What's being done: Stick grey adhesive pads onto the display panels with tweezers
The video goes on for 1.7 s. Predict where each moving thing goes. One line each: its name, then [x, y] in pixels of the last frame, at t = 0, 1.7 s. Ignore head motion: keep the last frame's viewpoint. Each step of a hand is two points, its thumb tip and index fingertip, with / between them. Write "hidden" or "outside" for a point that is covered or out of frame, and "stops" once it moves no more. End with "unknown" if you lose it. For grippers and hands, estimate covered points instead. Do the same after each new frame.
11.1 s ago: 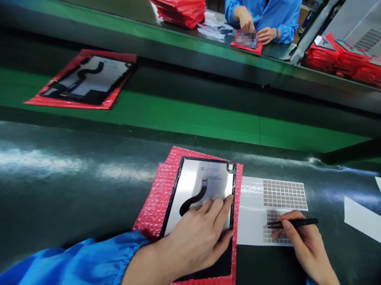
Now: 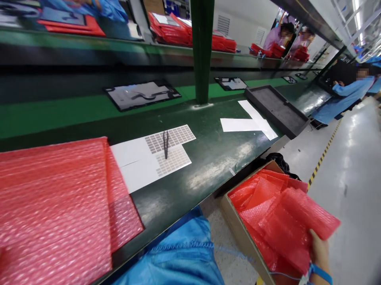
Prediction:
bunch of red bubble bags: [298, 224] [313, 198]
right hand: [310, 225]/[311, 224] [316, 205]/[329, 203]

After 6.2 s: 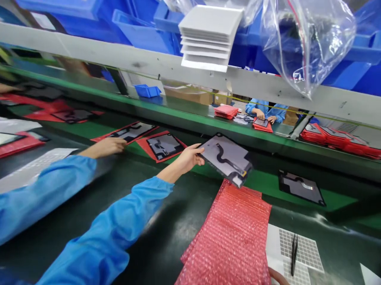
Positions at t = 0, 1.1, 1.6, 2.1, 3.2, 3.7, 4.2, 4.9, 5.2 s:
black tweezers: [294, 253] hidden hidden hidden [296, 223] stops
display panel with flex cable: [225, 158] [233, 236] [234, 239] [231, 236] [233, 236] [232, 239] [231, 240] [232, 237] [232, 237]
left hand: [208, 147]/[209, 148] [212, 233]/[211, 204] [213, 231]/[209, 205] [209, 232]/[208, 208] [211, 228]/[214, 211] [213, 228]/[216, 212] [214, 226]/[217, 211] [227, 221]/[235, 209] [248, 251]/[256, 247]

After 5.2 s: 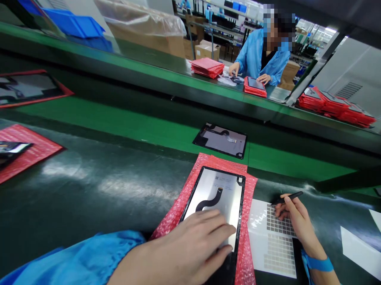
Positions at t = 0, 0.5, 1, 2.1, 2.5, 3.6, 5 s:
black tweezers: [287, 198] [268, 202] [262, 199] [261, 200] [289, 211] [287, 251] [290, 242]
left hand: [226, 245]/[236, 237] [235, 254]/[240, 231] [236, 253]/[241, 219] [237, 251]/[240, 212] [233, 251]/[239, 213] unknown
right hand: [285, 196]/[282, 197] [269, 200]/[263, 201] [259, 199]/[254, 199] [258, 200]/[254, 199] [286, 212]/[281, 210] [281, 250]/[277, 253] [288, 237]/[284, 244]

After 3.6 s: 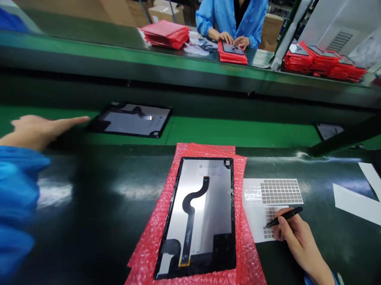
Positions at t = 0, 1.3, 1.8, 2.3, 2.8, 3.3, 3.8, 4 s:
black tweezers: [284, 217] [287, 209] [221, 184] [198, 167] [198, 167] [199, 166] [233, 163] [275, 167]
display panel with flex cable: [201, 215] [201, 215] [201, 215] [201, 215] [201, 215] [201, 215] [201, 215] [199, 202]
display panel with flex cable: [131, 120] hidden [106, 235] [100, 218] stops
red bubble bag: [201, 214] [201, 214] [201, 214] [201, 214] [201, 214] [201, 214] [201, 214] [200, 199]
right hand: [279, 217]/[275, 220] [284, 205]/[281, 211] [213, 179]/[217, 184] [185, 165]/[196, 171] [185, 165]/[196, 171] [188, 164]/[196, 171] [224, 160]/[229, 161] [267, 165]/[267, 165]

